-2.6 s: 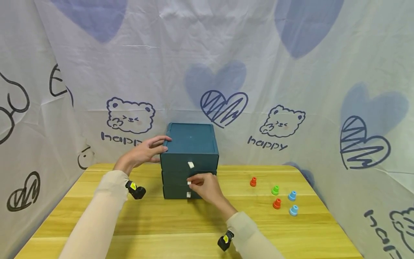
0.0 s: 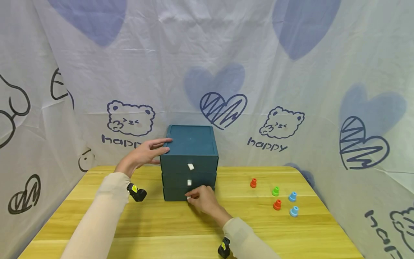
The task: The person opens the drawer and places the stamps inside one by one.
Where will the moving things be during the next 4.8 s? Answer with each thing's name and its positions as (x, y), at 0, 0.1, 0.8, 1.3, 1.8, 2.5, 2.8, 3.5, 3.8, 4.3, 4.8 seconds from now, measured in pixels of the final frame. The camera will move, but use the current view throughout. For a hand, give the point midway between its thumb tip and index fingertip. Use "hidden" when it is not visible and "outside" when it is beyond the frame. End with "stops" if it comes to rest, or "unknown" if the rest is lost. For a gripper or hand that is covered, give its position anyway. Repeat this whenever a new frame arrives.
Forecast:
teal drawer with white pull tab: (186, 194) (186, 194) (186, 196) (186, 198) (186, 198) (187, 200) (188, 201) (188, 205) (188, 208) (188, 210) (187, 212)
right hand: (186, 193) (186, 194) (186, 198) (186, 201) (186, 202) (186, 205) (186, 207) (185, 217) (184, 222) (184, 226) (183, 230)

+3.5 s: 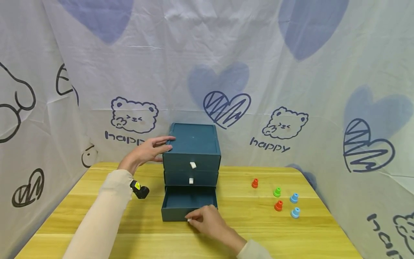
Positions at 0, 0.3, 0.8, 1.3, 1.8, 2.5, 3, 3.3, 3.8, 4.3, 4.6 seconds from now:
teal drawer with white pull tab: (190, 204) (189, 206) (189, 208) (188, 210) stops
right hand: (187, 215) (185, 220) (185, 224) (184, 228) (185, 230) (186, 234) (203, 213) (221, 192) (241, 176) (248, 176) (251, 178)

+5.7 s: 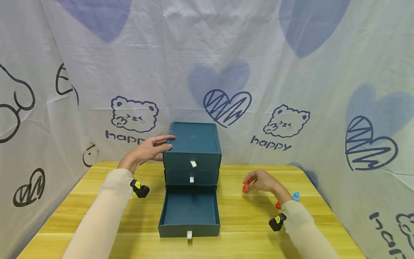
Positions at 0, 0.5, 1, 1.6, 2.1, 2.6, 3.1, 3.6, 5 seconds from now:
red stamp: (246, 188) (233, 190) (216, 196) (197, 198) (187, 202) (179, 205) (176, 208) (176, 214) (176, 214)
right hand: (242, 184) (230, 187) (214, 192) (196, 195) (186, 198) (178, 200) (175, 203) (175, 203) (243, 193)

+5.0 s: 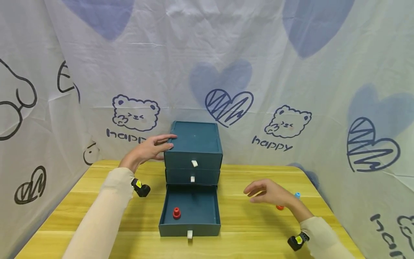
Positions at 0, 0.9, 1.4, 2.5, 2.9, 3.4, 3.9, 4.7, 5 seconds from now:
red stamp: (280, 207) (280, 207) (283, 205) (273, 203) (270, 203) (262, 201) (249, 196) (230, 188) (222, 187)
right hand: (244, 193) (271, 192) (275, 194) (267, 199) (263, 199) (256, 196) (243, 191) (224, 185) (216, 184)

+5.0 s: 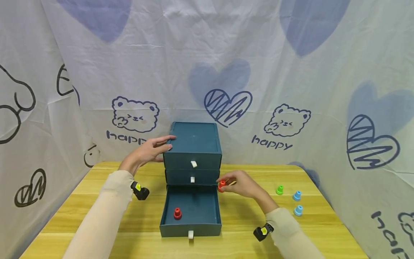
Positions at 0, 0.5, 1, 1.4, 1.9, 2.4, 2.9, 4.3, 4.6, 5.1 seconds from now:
red stamp: (222, 186) (208, 191) (200, 195) (197, 199) (195, 202) (192, 206) stops
right hand: (216, 184) (204, 188) (197, 193) (193, 196) (193, 198) (194, 198) (207, 191) (264, 177) (269, 180) (272, 184)

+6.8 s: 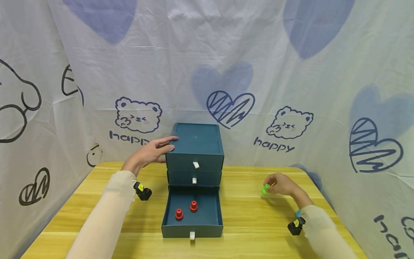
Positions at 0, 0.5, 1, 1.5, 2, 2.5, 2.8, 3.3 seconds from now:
green stamp: (265, 189) (255, 189) (246, 189) (237, 190) (227, 191) (219, 192) (215, 193) (208, 197)
right hand: (261, 187) (250, 185) (242, 187) (234, 188) (226, 189) (217, 189) (213, 190) (206, 193)

